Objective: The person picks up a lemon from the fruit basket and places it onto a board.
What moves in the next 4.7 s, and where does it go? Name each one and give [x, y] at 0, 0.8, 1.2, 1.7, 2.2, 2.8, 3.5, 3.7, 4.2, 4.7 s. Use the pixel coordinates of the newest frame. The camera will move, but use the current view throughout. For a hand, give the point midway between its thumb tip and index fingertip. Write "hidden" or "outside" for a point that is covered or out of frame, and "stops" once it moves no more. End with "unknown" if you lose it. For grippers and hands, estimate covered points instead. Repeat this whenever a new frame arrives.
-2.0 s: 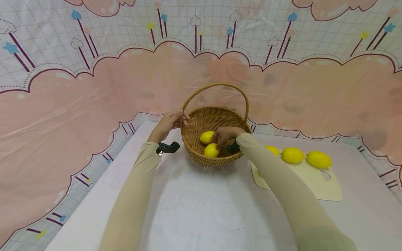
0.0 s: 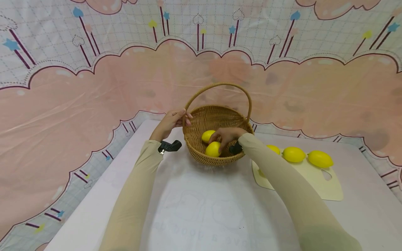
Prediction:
yellow lemon: [214, 150] [214, 148] [214, 148] [214, 148] [211, 141] [210, 127] [221, 121] [230, 124] [257, 136] [274, 150]
right hand: [209, 148] [209, 146] [210, 146] [210, 147] [208, 140] [207, 127] [220, 120] [229, 124] [255, 136] [272, 149]

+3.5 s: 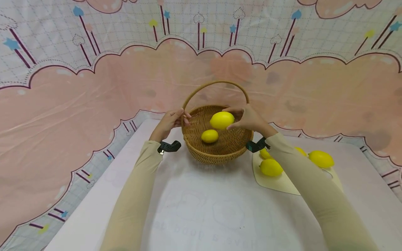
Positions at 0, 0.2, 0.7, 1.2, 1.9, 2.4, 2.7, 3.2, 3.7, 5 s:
yellow lemon: [222, 121] [231, 124] [258, 136] [274, 149] [290, 157] [298, 164] [300, 168] stops
right hand: [220, 119] [230, 123] [255, 136] [273, 148] [287, 157] [297, 163] [298, 167] stops

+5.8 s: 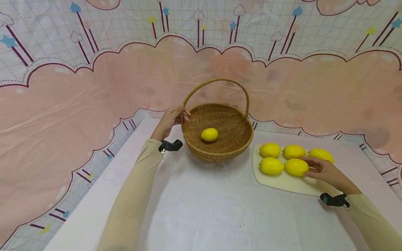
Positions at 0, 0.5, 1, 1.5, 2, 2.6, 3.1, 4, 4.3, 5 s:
right hand: [297, 166] [298, 165] [297, 166] [297, 166] [297, 165] [298, 165] [304, 154] [263, 126] [243, 122] [212, 120]

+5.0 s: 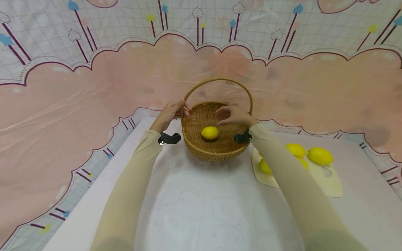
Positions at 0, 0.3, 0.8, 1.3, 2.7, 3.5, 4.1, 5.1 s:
yellow lemon: [210, 133] [210, 133] [210, 133] [210, 134] [212, 146] [212, 148] [213, 149] [213, 143]
right hand: [212, 119] [209, 119] [208, 124] [209, 129] [211, 142] [210, 145] [209, 147] [208, 141]

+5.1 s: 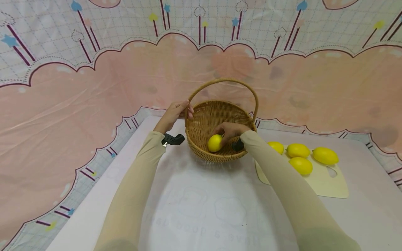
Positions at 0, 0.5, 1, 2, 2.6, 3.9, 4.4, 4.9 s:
yellow lemon: [215, 143] [215, 144] [213, 140] [214, 121] [239, 118] [316, 149] [329, 161] [332, 170]
right hand: [211, 141] [210, 142] [210, 137] [212, 120] [238, 118] [315, 149] [327, 159] [332, 169]

